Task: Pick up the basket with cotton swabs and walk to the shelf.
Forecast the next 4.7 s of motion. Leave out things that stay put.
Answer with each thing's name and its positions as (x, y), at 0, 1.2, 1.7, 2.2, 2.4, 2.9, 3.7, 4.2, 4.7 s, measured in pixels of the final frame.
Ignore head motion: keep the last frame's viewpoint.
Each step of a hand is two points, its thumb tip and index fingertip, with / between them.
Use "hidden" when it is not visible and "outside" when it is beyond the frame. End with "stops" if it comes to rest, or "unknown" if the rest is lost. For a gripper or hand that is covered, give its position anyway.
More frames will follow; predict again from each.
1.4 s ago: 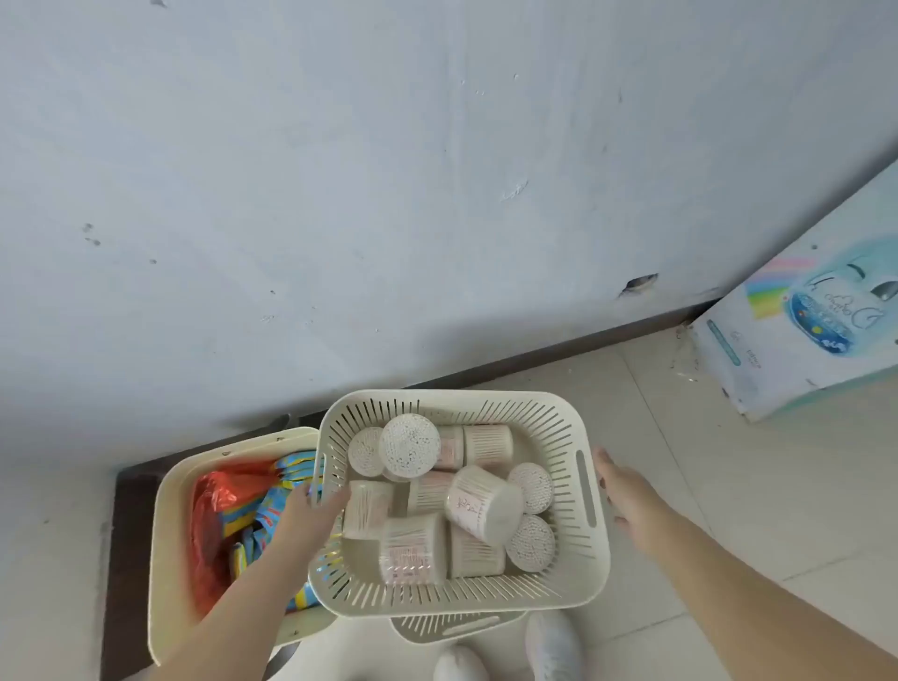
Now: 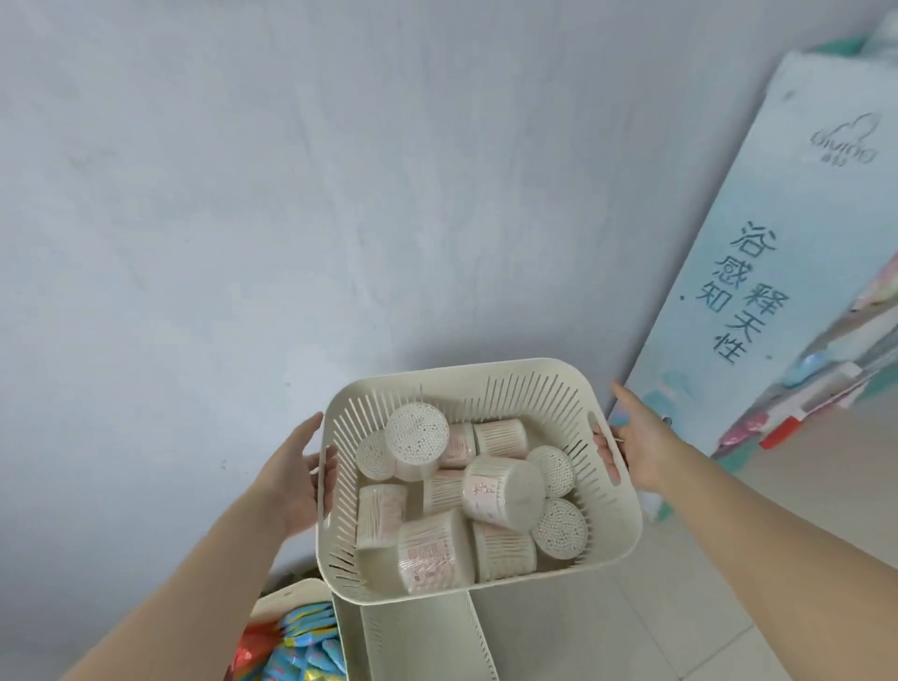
cream slotted plastic basket: (477, 480) outside outside outside outside outside outside outside outside
left hand: (326, 418)/(339, 456) outside outside outside outside outside outside outside outside
right hand: (609, 380)/(592, 431) outside outside outside outside outside outside outside outside

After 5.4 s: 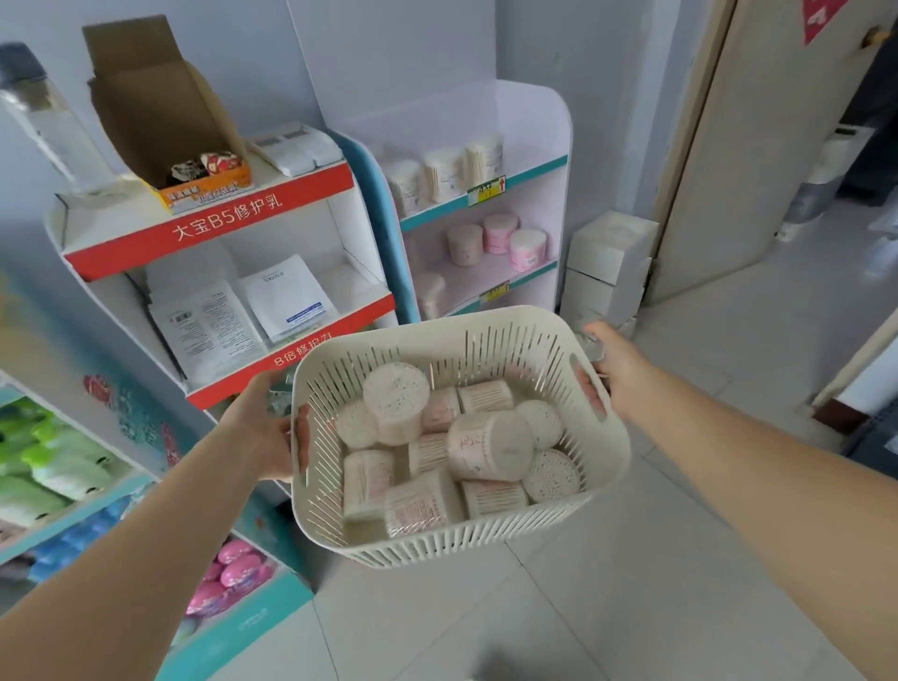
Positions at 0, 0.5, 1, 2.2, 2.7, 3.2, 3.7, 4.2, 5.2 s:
cream slotted plastic basket: (457, 437) (483, 366) (502, 335) (495, 380) (494, 390) (479, 375) (457, 409) (450, 489) (447, 543)
left hand: (293, 371)/(315, 400) (357, 323)/(372, 346) (390, 313)/(404, 329) (380, 411)/(407, 426) (384, 427)/(408, 438) (361, 414)/(380, 427) (342, 449)/(359, 466) (372, 531)/(384, 537) (401, 582)/(406, 587)
right hand: (574, 330)/(577, 366) (568, 287)/(571, 315) (564, 266)/(567, 292) (515, 313)/(523, 334) (516, 325)/(524, 341) (501, 302)/(512, 318) (482, 332)/(491, 348) (470, 421)/(479, 433) (460, 485)/(463, 495)

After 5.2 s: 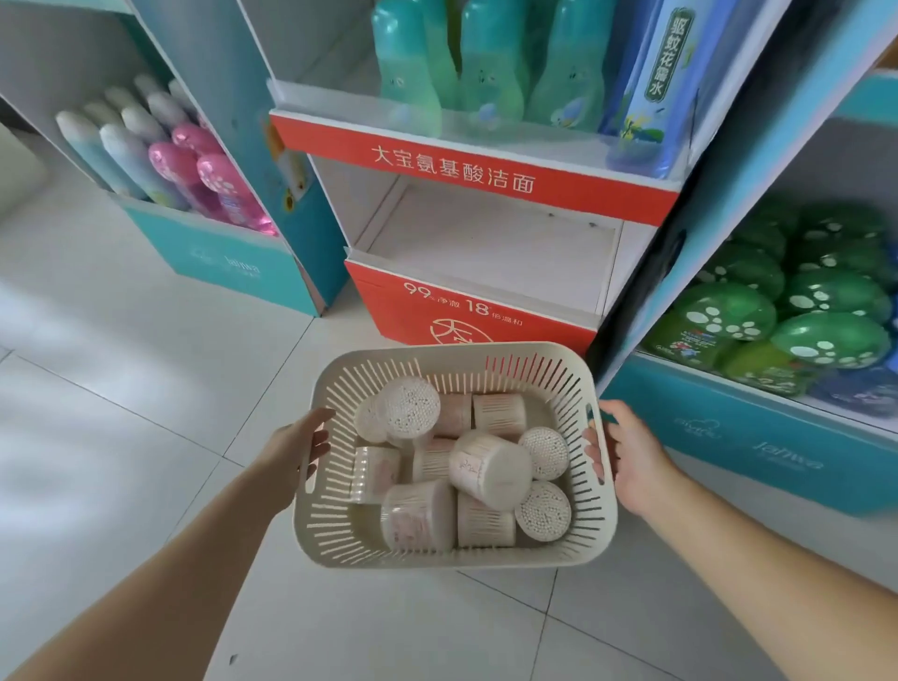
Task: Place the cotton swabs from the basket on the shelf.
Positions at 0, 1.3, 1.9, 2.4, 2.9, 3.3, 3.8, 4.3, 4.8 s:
cream slotted plastic basket: (455, 456) (483, 454) stops
large cotton swab tub with white label: (490, 469) (390, 398) (304, 430) (362, 425) (406, 354) (474, 174) hidden hidden hidden
large cotton swab tub with pink label: (418, 515) (418, 515) (409, 522) (431, 516) (493, 424) (609, 331) hidden hidden hidden
left hand: (335, 412)/(335, 428) (426, 430)/(387, 381) (365, 437)/(338, 408) (399, 439)/(368, 399) (421, 375)/(397, 358) (439, 260)/(438, 277) (651, 60)/(590, 194) unknown
right hand: (594, 405)/(579, 426) (461, 365)/(463, 368) (423, 558)/(422, 479) (446, 550)/(441, 480) (500, 455)/(492, 435) (657, 326)/(578, 279) outside unknown

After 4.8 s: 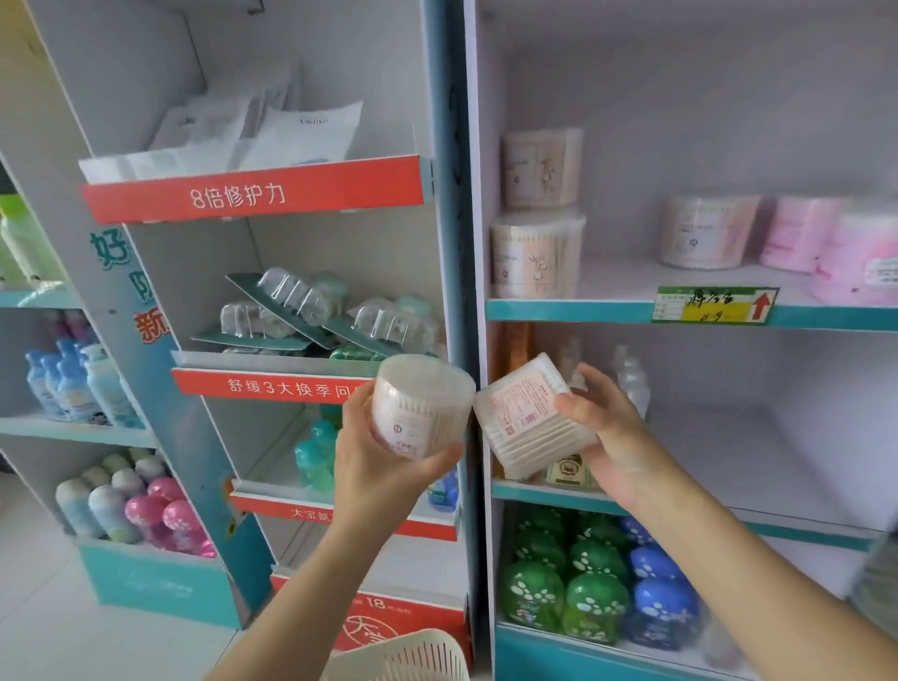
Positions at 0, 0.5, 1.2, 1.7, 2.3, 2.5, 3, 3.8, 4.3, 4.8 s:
large cotton swab tub with white label: (421, 409) (420, 392) (466, 287) (504, 245) (526, 237) (539, 228) (666, 161) (731, 239) (768, 177) (739, 161)
large cotton swab tub with pink label: (533, 416) (541, 405) (653, 233) (633, 253) (628, 254) (631, 253) (621, 250) stops
left hand: (456, 446)/(384, 382) (450, 446)/(391, 350) (512, 335)/(411, 243) (540, 298)/(444, 210) (566, 286)/(460, 207) (585, 280)/(474, 200) (704, 217)/(586, 136) (616, 292)/(627, 260) (668, 251)/(647, 189) (736, 187)/(664, 145)
right hand: (557, 412)/(560, 363) (579, 370)/(558, 371) (685, 153)/(684, 170) (630, 219)/(682, 154) (614, 222)/(636, 198) (639, 231)/(639, 190) (688, 161)/(679, 110) (707, 261)/(778, 153) (726, 245)/(832, 104) (719, 245)/(822, 29)

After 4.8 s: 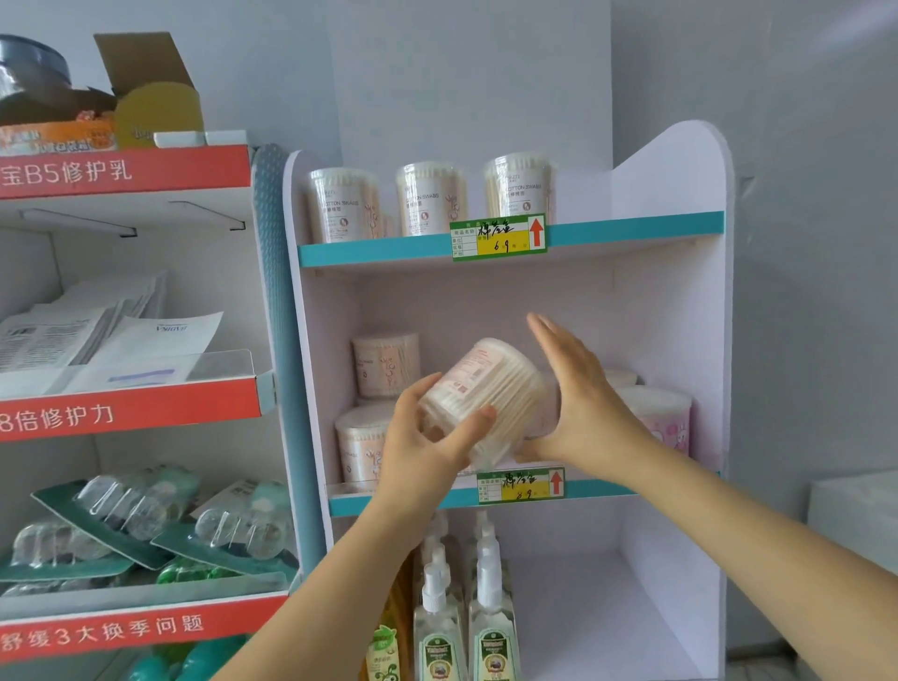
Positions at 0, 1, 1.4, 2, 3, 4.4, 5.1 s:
large cotton swab tub with white label: (484, 400) (526, 429) (536, 426) stops
left hand: (494, 412)/(451, 372) (430, 501)/(442, 458) outside/(304, 640) outside outside outside outside
right hand: (500, 449)/(524, 310) (532, 431)/(520, 394) (366, 610)/(354, 579) outside outside outside outside

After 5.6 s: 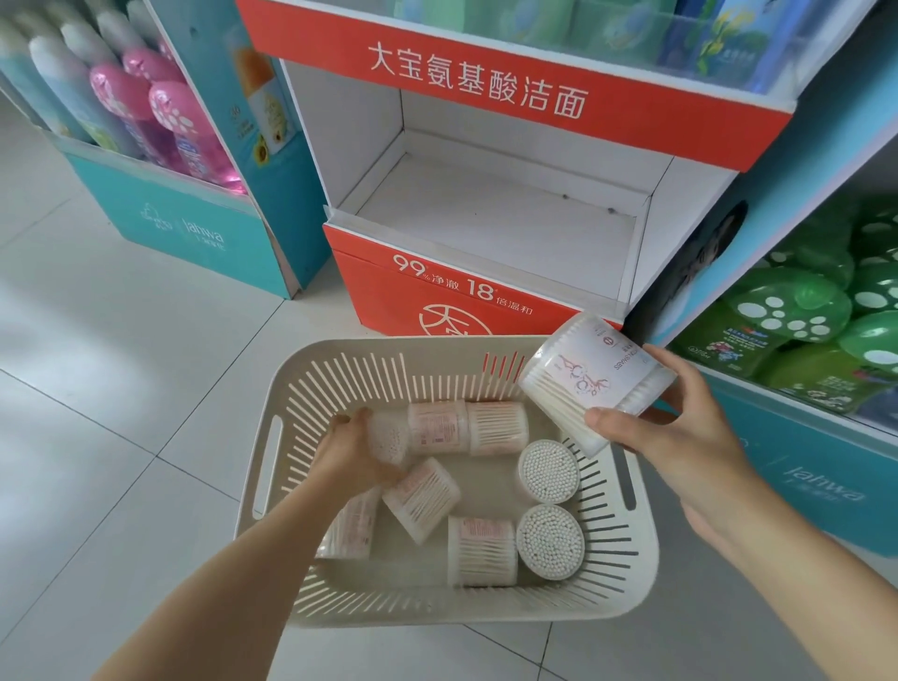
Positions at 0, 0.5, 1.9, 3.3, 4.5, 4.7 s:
large cotton swab tub with floral label: (595, 382) (677, 308) hidden hidden hidden hidden
small cotton swab tub: (383, 438) (440, 334) hidden hidden hidden hidden
left hand: (399, 470)/(365, 409) (418, 294)/(433, 303) unknown
right hand: (580, 415)/(633, 333) (710, 328)/(665, 305) unknown

